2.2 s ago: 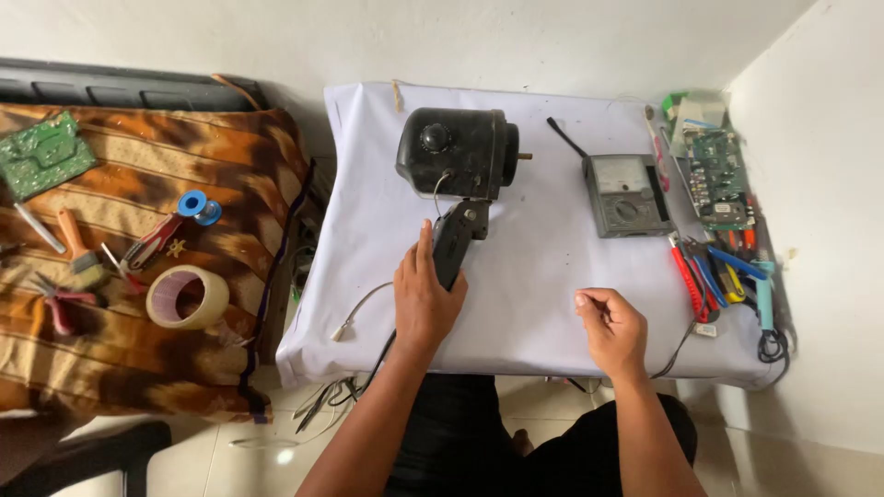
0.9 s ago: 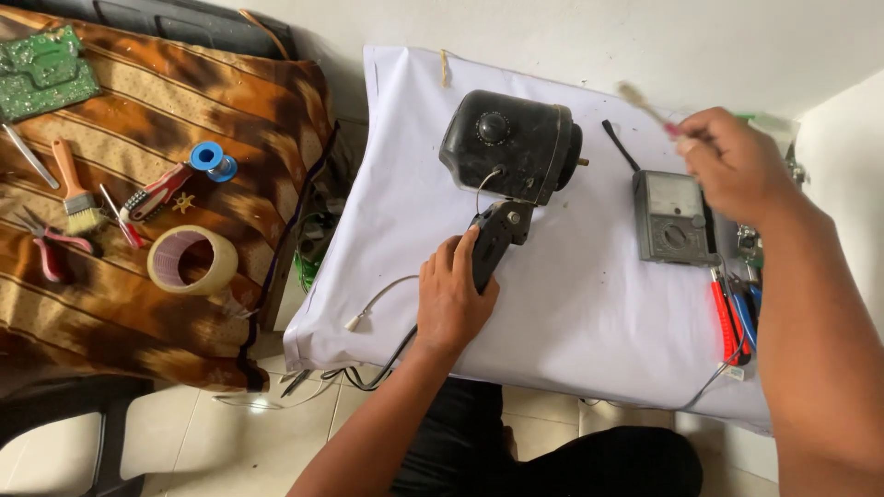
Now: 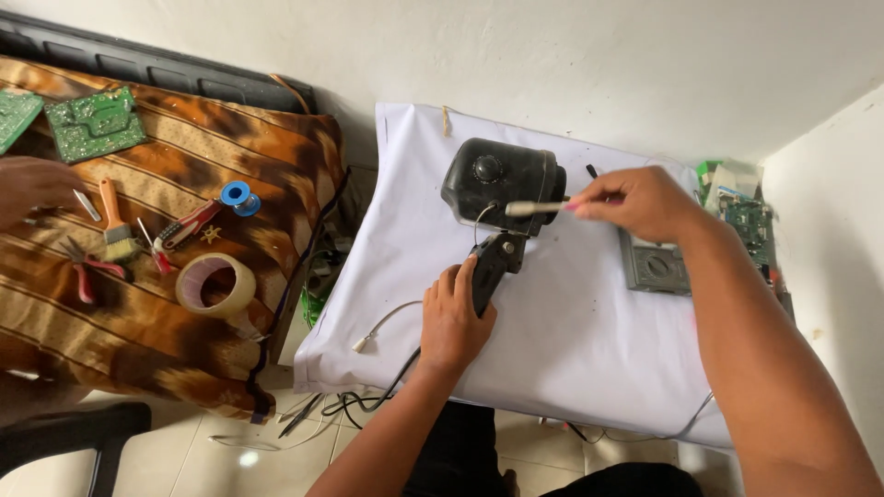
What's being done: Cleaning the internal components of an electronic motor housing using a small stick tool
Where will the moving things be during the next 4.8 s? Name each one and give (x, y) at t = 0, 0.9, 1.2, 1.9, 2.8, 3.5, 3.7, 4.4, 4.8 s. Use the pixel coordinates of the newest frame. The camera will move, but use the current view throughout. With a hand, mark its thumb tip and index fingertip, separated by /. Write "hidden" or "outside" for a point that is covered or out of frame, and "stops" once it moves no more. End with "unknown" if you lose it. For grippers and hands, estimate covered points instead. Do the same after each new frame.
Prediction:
pink and white toothbrush: (565, 206) (580, 226) (582, 220) (534, 230) (532, 223) (573, 246) (561, 261) (546, 274) (534, 295)
right hand: (582, 219)/(580, 206) (596, 235)/(596, 217) (598, 231)/(600, 215) (551, 234)/(550, 231) (545, 230)/(548, 229) (580, 255)/(585, 249) (571, 267)/(574, 262) (551, 287)/(553, 282) (538, 308)/(539, 306)

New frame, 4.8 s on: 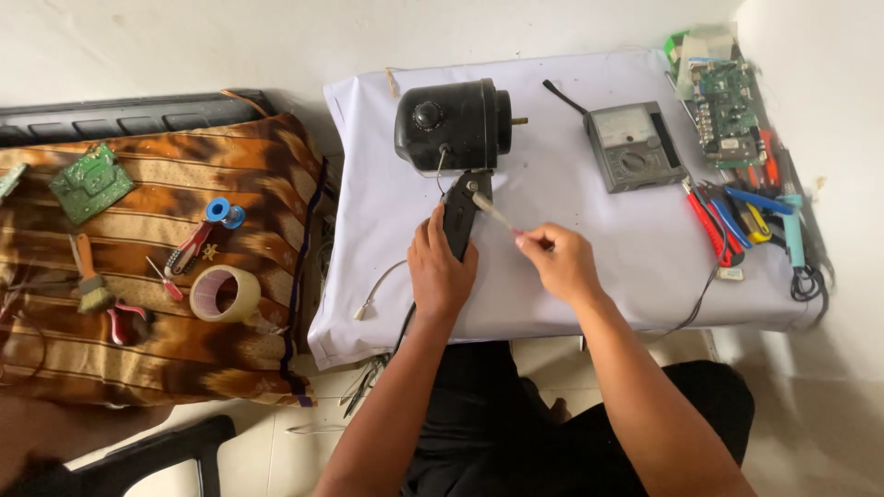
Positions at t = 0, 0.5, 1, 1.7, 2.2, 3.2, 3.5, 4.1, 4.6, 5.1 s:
pink and white toothbrush: (510, 226) (495, 208) (500, 212) (527, 226) (495, 222) (507, 222) (511, 205) (508, 194) (493, 214) (483, 251)
left hand: (467, 242)/(439, 206) (468, 250)/(436, 207) (470, 251)/(442, 208) (468, 244)/(439, 206) (467, 243)/(413, 205) (468, 241)/(431, 204) (468, 240)/(432, 206) (467, 242)/(432, 207) (468, 243)/(431, 207) (469, 245)/(424, 202)
right hand: (519, 238)/(520, 237) (505, 219)/(511, 218) (510, 222)/(515, 215) (534, 238)/(539, 234) (504, 233)/(507, 228) (520, 236)/(521, 233) (522, 218)/(524, 215) (522, 208)/(524, 203) (506, 227)/(506, 223) (499, 259)/(499, 253)

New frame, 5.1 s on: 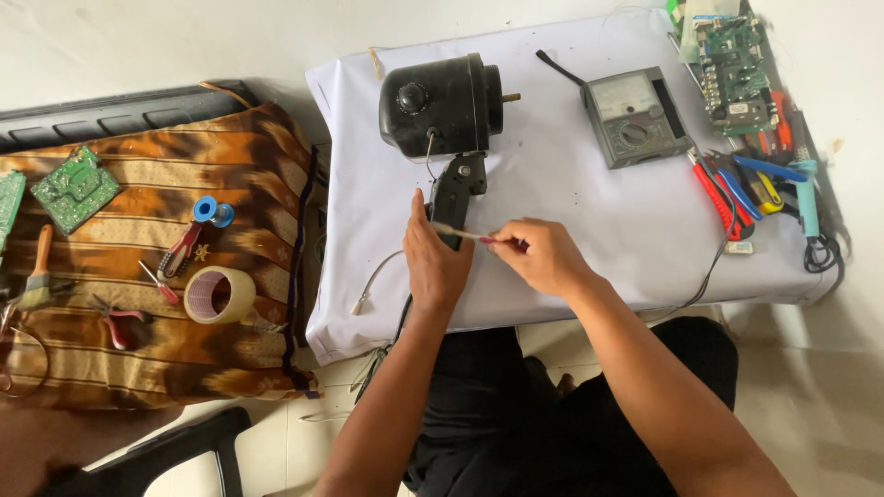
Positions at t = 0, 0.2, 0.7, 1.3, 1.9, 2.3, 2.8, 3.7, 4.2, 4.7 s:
pink and white toothbrush: (478, 237) (482, 224) (500, 207) (528, 195) (498, 194) (468, 168) (495, 162) (489, 71) (511, 149) (518, 186)
right hand: (495, 246)/(495, 239) (496, 235)/(496, 228) (515, 224)/(515, 219) (539, 209)/(541, 205) (513, 206)/(513, 200) (486, 176)/(488, 167) (513, 171)/(513, 161) (506, 86)/(505, 85) (517, 167)/(514, 171) (525, 201)/(525, 206)

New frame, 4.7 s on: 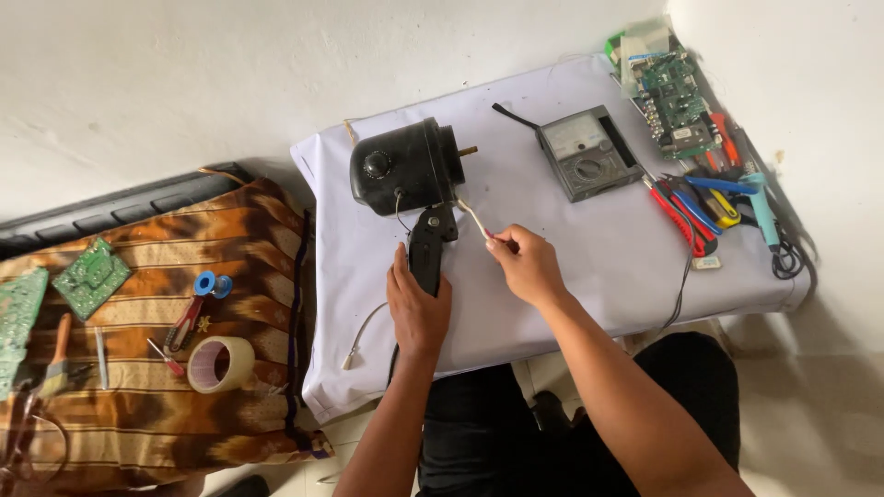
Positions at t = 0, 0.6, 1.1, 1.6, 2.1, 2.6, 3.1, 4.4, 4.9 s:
black fan motor with mounting arm: (407, 175) (410, 179) (396, 166) (413, 198) (405, 197) (410, 195) (408, 199) (424, 198) (423, 198)
pink and white toothbrush: (483, 229) (533, 220) (547, 214) (547, 215) (537, 220) (532, 230) (535, 231) (525, 214) (498, 195)
left hand: (438, 277)/(399, 247) (460, 272)/(402, 250) (413, 246)/(408, 245) (443, 285)/(432, 278) (422, 290)/(398, 266) (417, 312)/(388, 273) (422, 317)/(396, 285) (434, 320)/(408, 294) (430, 320)/(407, 296)
right hand: (491, 242)/(493, 246) (542, 238)/(539, 237) (551, 236)/(548, 237) (550, 235)/(547, 235) (543, 241)/(540, 241) (540, 248)/(536, 249) (542, 248)/(544, 244) (539, 230)/(539, 223) (517, 204)/(512, 198)

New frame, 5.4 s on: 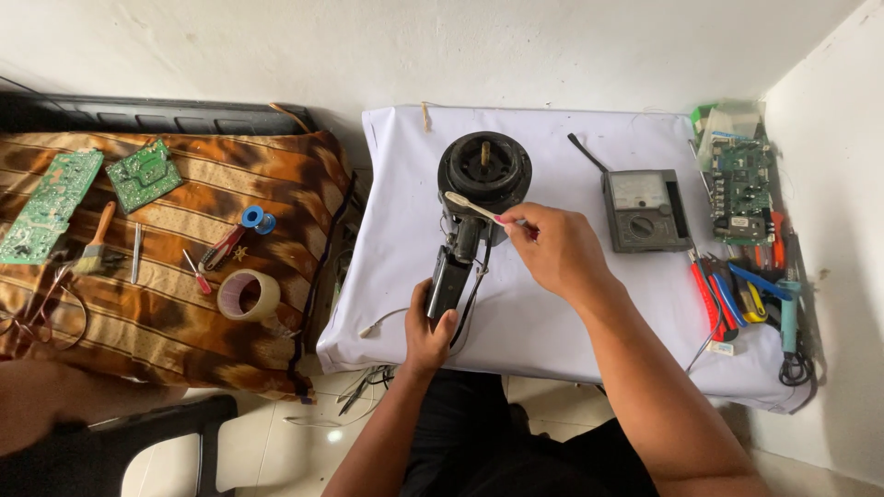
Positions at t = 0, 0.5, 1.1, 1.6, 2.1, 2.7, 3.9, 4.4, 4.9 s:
pink and white toothbrush: (492, 215) (502, 208) (482, 205) (507, 227) (513, 239) (509, 257) (555, 236) (524, 241) (494, 213)
right hand: (513, 228)/(506, 223) (518, 224)/(515, 215) (501, 220)/(496, 214) (524, 238)/(515, 232) (530, 253)/(527, 246) (526, 268)/(518, 265) (568, 254)/(566, 252) (544, 256)/(537, 248) (514, 226)/(506, 223)

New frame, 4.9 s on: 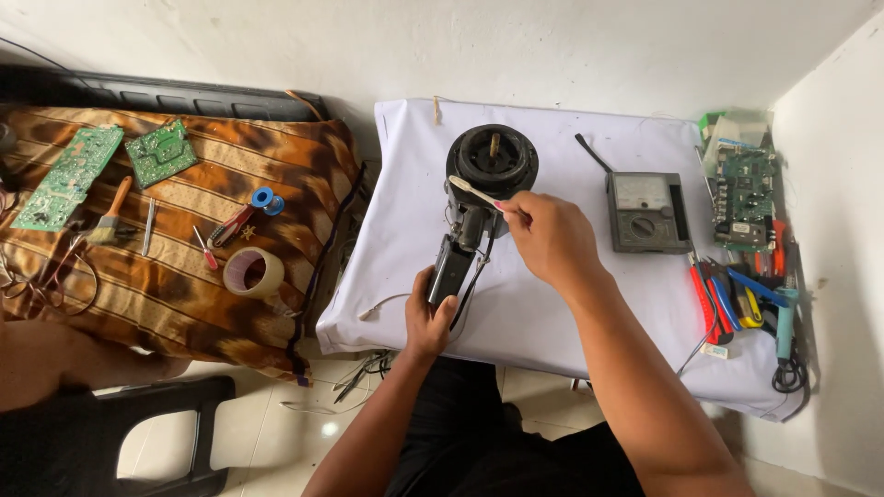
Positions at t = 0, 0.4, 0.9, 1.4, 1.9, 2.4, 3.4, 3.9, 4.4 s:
pink and white toothbrush: (495, 202) (551, 216) (513, 220) (521, 257) (533, 260) (523, 275) (536, 221) (477, 181) (476, 218)
right hand: (512, 215)/(506, 212) (573, 232)/(567, 223) (537, 230)/(530, 225) (539, 278)/(533, 272) (553, 271)/(548, 265) (544, 281)/(539, 276) (558, 234)/(553, 225) (489, 192)/(486, 189) (490, 231)/(488, 227)

